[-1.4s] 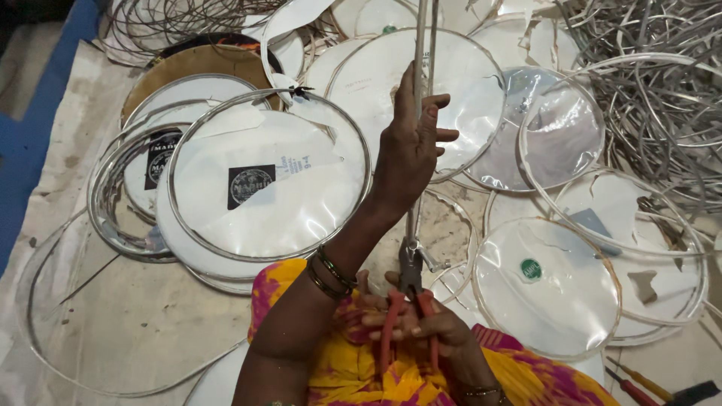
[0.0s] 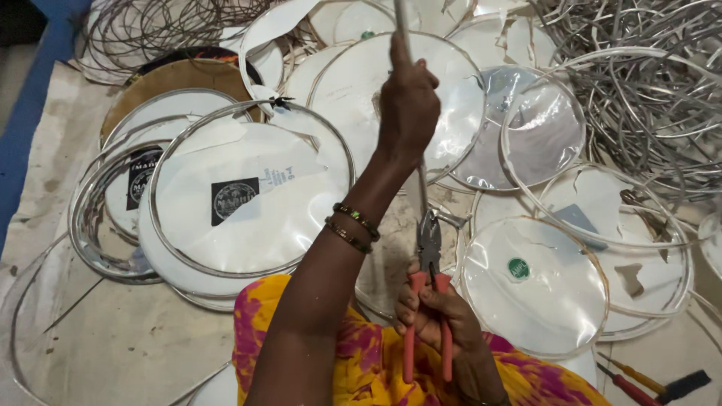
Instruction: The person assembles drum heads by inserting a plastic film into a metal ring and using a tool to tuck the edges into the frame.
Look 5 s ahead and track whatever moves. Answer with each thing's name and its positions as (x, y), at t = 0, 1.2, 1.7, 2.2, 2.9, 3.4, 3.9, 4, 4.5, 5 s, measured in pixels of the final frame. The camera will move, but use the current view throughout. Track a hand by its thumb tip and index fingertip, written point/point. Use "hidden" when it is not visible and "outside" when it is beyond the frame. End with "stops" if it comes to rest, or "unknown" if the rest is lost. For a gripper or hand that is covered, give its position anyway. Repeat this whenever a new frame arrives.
metal drum head ring with torn translucent film: (413, 113) (362, 102) (351, 141) (350, 128) (388, 135) (460, 136) (443, 93) (432, 95) (416, 93) (412, 83)
red-handled pliers: (429, 282) (377, 322) (382, 320) (374, 312) (409, 285) (530, 285) (542, 222) (545, 208) (525, 198) (512, 198)
left hand: (421, 68)/(399, 31) (305, 109)/(306, 93) (221, 97)/(252, 87) (268, 83)/(293, 87) (380, 61)/(355, 37) (532, 147)/(512, 80) (546, 82)/(502, 23) (547, 68)/(494, 15) (500, 37)/outside (481, 36)/outside
right hand: (429, 290)/(411, 272) (390, 362)/(366, 333) (386, 366)/(363, 331) (372, 357)/(350, 309) (402, 313)/(385, 299) (521, 318)/(502, 297) (539, 238)/(550, 222) (538, 222)/(554, 208) (538, 202)/(510, 182) (546, 203)/(540, 153)

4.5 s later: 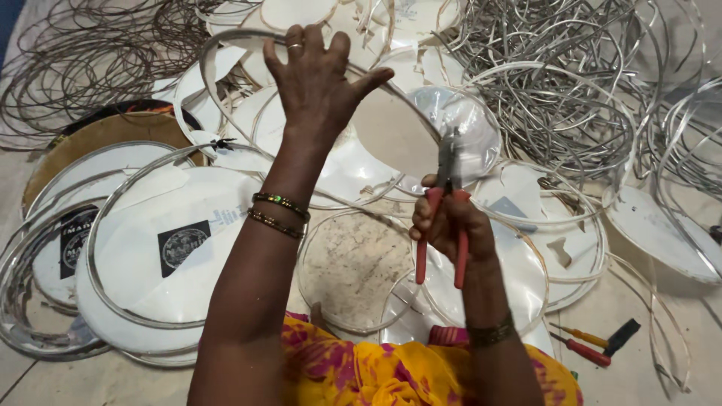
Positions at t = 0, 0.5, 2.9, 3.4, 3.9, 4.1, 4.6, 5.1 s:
metal drum head ring with torn translucent film: (333, 126) (327, 118) (391, 132) (275, 136) (284, 139) (288, 145) (340, 175) (383, 179)
red-handled pliers: (446, 201) (434, 203) outside outside hidden hidden hidden hidden
green-handled screwdriver with orange shaft: hidden hidden outside (560, 344) (542, 250) (484, 226) (370, 111) (450, 89)
left hand: (391, 73)/(341, 41) (375, 74)/(329, 48) (382, 95)/(360, 81) (206, 72)/(178, 88) (148, 87)/(151, 120) (177, 119)/(186, 136) (388, 194)/(365, 178) (432, 246)/(436, 216)
right hand: (452, 201)/(428, 189) (456, 199)/(441, 160) outside/(604, 402) (574, 353)/(576, 349) (569, 260)/(572, 254) (507, 225)/(492, 221) (400, 125)/(387, 135) (456, 110)/(472, 104)

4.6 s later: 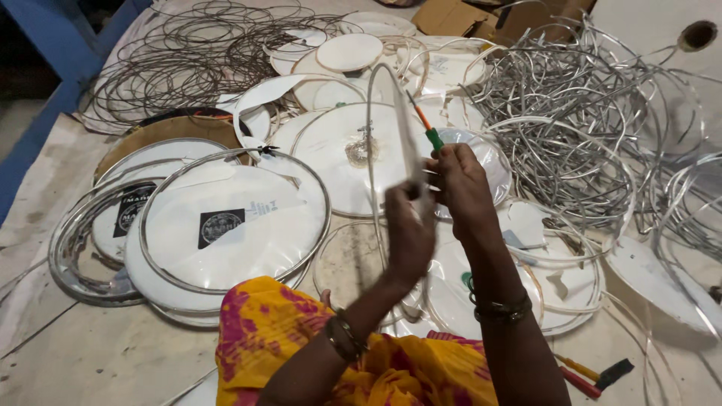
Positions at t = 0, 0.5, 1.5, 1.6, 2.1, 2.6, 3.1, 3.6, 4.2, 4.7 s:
metal drum head ring with torn translucent film: (397, 180) (428, 190) (403, 249) (401, 245) (389, 239) (385, 238) (391, 234) (404, 227) (400, 220) (401, 214)
green-handled screwdriver with orange shaft: (431, 133) (492, 126) (488, 194) (477, 197) (435, 201) (432, 201) (440, 176) (447, 175) (426, 187) (469, 175)
left hand: (433, 199)/(416, 186) (462, 248)/(469, 223) (375, 181)/(352, 169) (368, 186)/(345, 174) (360, 197)/(334, 180) (359, 199)/(334, 183) (378, 169)/(352, 166) (388, 158)/(368, 155) (419, 137)/(392, 145) (412, 127)/(379, 136)
right hand: (450, 147)/(438, 156) (494, 144)/(506, 142) (517, 213)/(510, 185) (503, 219)/(499, 187) (461, 224)/(452, 192) (462, 227)/(448, 190) (459, 204)/(456, 173) (456, 196)/(464, 176) (430, 200)/(438, 186) (471, 192)/(475, 171)

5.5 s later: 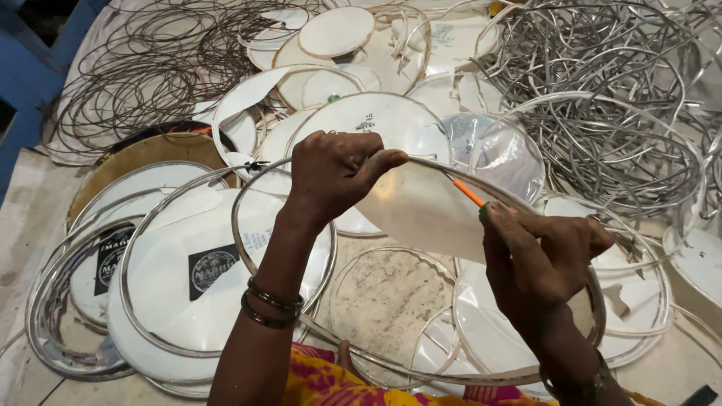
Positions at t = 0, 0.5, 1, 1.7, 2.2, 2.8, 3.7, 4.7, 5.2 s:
metal drum head ring with torn translucent film: (417, 268) (411, 268) (423, 293) (424, 284) (420, 278) (406, 282) (417, 287) (417, 279) (414, 278)
green-handled screwdriver with orange shaft: (484, 209) (510, 198) (551, 203) (534, 224) (521, 212) (533, 206) (568, 242) (529, 216) (525, 215)
left hand: (405, 153)/(364, 173) (418, 165)/(372, 178) (416, 184)/(387, 189) (422, 166)/(389, 181) (424, 161)/(394, 177) (421, 171)/(397, 184) (419, 179)/(414, 176) (417, 174)/(411, 151) (414, 174)/(407, 149)
right hand: (488, 222)/(491, 215) (491, 212)/(509, 184) (538, 220)/(545, 189) (519, 235)/(535, 217) (503, 219)/(521, 207) (528, 215)/(535, 196) (558, 253)/(571, 227) (514, 223)/(530, 203) (512, 223)/(530, 204)

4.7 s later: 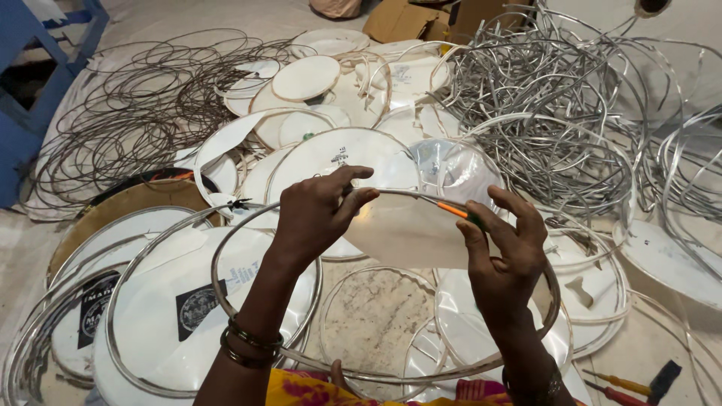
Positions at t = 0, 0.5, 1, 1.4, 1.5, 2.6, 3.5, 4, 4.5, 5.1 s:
metal drum head ring with torn translucent film: (386, 285) (384, 285) (383, 286) (382, 286) (383, 285) (378, 284) (388, 286) (388, 287) (385, 296) (388, 307)
green-handled screwdriver with orange shaft: (472, 218) (469, 218) (466, 217) (471, 217) (471, 216) (461, 206) (451, 217) (450, 213) (459, 216) (461, 222)
left hand: (375, 192)/(368, 174) (373, 193)/(365, 172) (372, 193)/(365, 174) (373, 193)/(365, 173) (373, 193)/(365, 174) (387, 187)/(370, 193) (378, 189)/(364, 196) (379, 194)/(362, 202) (383, 201)/(368, 207) (382, 209)/(365, 216)
right hand: (461, 225)/(471, 206) (460, 226)/(471, 207) (457, 224)/(465, 206) (462, 226)/(472, 203) (462, 224)/(472, 204) (473, 223)/(467, 202) (454, 232)/(451, 208) (449, 218)/(455, 210) (455, 222)/(455, 208) (463, 231)/(453, 222)

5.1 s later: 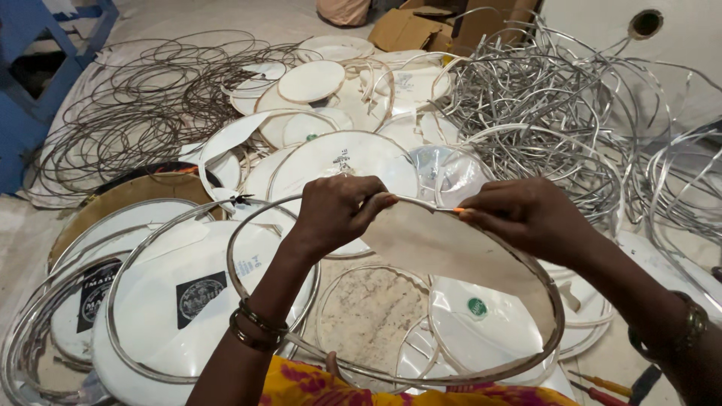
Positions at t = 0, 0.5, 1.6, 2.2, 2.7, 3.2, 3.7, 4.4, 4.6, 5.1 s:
metal drum head ring with torn translucent film: (395, 289) (401, 298) (401, 308) (390, 302) (392, 302) (395, 305) (393, 307) (386, 304) (381, 298) (387, 274)
green-handled screwdriver with orange shaft: (467, 212) (459, 222) (432, 236) (439, 232) (447, 228) (433, 235) (433, 222) (395, 217) (410, 205) (425, 196)
left hand: (394, 197)/(377, 203) (386, 210)/(371, 215) (368, 222)/(353, 223) (337, 231)/(317, 229) (336, 209)/(317, 215) (345, 211)/(326, 218) (349, 219)/(331, 223) (328, 221)/(305, 226) (336, 202)/(320, 212) (368, 173)/(349, 188)
right hand: (469, 220)/(459, 212) (462, 225)/(452, 226) (435, 234)/(426, 244) (390, 230)/(380, 239) (444, 246)/(435, 224) (433, 251)/(426, 231) (426, 237)/(429, 234) (399, 217)/(402, 221) (403, 213)/(415, 206) (415, 195)/(428, 195)

